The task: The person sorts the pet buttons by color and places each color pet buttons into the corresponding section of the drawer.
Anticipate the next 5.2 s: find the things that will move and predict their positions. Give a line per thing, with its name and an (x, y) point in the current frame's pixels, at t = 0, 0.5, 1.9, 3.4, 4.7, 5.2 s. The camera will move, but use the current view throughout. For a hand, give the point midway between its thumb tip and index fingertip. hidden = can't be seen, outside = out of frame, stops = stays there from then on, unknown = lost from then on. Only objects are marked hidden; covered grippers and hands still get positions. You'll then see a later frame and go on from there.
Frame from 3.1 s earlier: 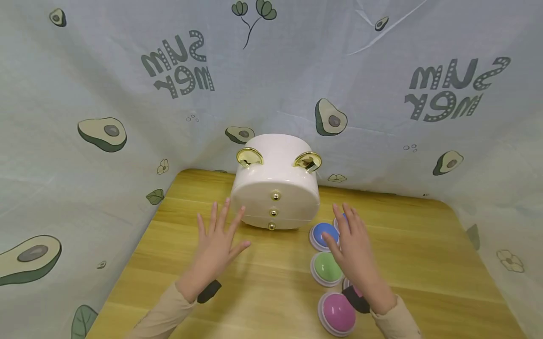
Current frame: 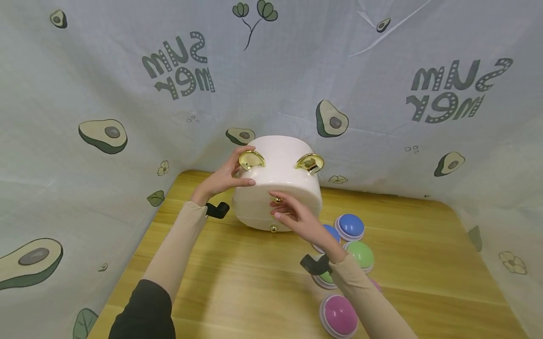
white drawer with arched front and gold knob: (277, 196) (278, 201) (277, 217) (271, 218) stops
right hand: (281, 205) (281, 210) (280, 253) (366, 261) (357, 317) (350, 320)

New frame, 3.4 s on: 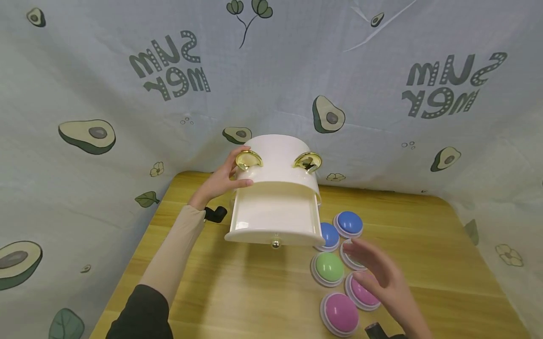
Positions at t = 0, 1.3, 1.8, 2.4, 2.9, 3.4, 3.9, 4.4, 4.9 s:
pink pet button: (340, 314) (340, 314) (342, 314) (342, 310) (355, 283) (369, 248) (359, 224) (325, 207) (283, 198)
right hand: (366, 259) (358, 314) (351, 318) (354, 309) (372, 283) (390, 248) (377, 223) (342, 206) (296, 197)

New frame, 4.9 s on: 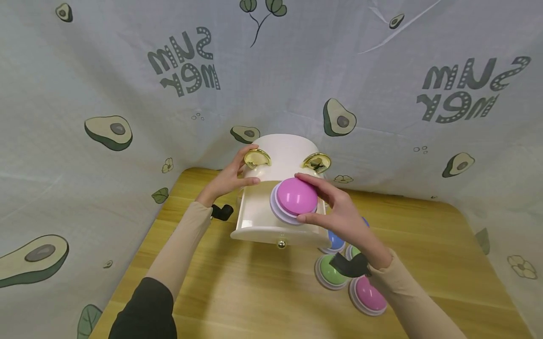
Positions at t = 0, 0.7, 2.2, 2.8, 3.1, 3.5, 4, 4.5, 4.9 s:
pink pet button: (295, 200) (264, 200) (262, 217) stops
right hand: (307, 198) (273, 198) (293, 195) (351, 201) (374, 214) (380, 228) (391, 250) (398, 272) (392, 285)

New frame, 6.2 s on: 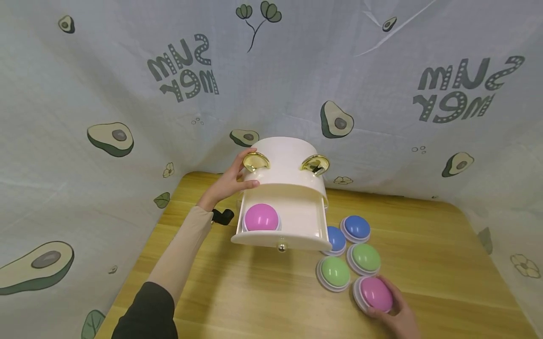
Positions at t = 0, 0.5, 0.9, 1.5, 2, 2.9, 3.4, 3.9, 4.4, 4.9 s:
pink pet button: (374, 295) (381, 283) (386, 268) (376, 233) (355, 215) (320, 206) (309, 205) (304, 206) (301, 222) (301, 222)
right hand: (386, 294) (395, 281) (401, 265) (391, 233) (368, 213) (333, 203) (321, 202) (315, 204) (315, 205) (323, 207)

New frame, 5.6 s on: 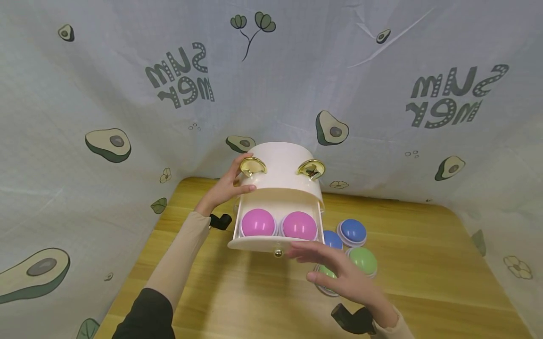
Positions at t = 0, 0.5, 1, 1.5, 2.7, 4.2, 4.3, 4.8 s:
white drawer with arched front and gold knob: (278, 226) (278, 226) (278, 226) (276, 225) (277, 211) (279, 203) stops
right hand: (309, 262) (288, 279) (286, 266) (284, 263) (284, 230) (284, 212) stops

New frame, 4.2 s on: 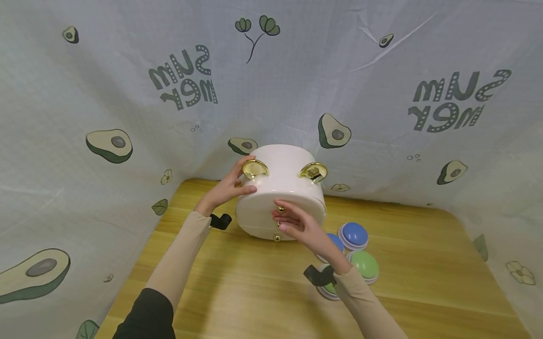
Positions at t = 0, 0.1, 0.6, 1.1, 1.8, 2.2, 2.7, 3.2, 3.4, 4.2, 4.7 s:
white rectangular drawer with gold knob: (277, 223) (277, 223) (277, 223) (277, 223) (277, 223) (277, 223) (277, 223) (279, 223) (278, 225) (279, 231) (279, 236)
left hand: (264, 170) (265, 171) (265, 170) (259, 168) (256, 185) (264, 186) stops
right hand: (286, 215) (287, 215) (287, 215) (290, 218) (294, 231) (293, 236) (288, 234) (286, 230) (285, 231) (284, 246) (284, 258)

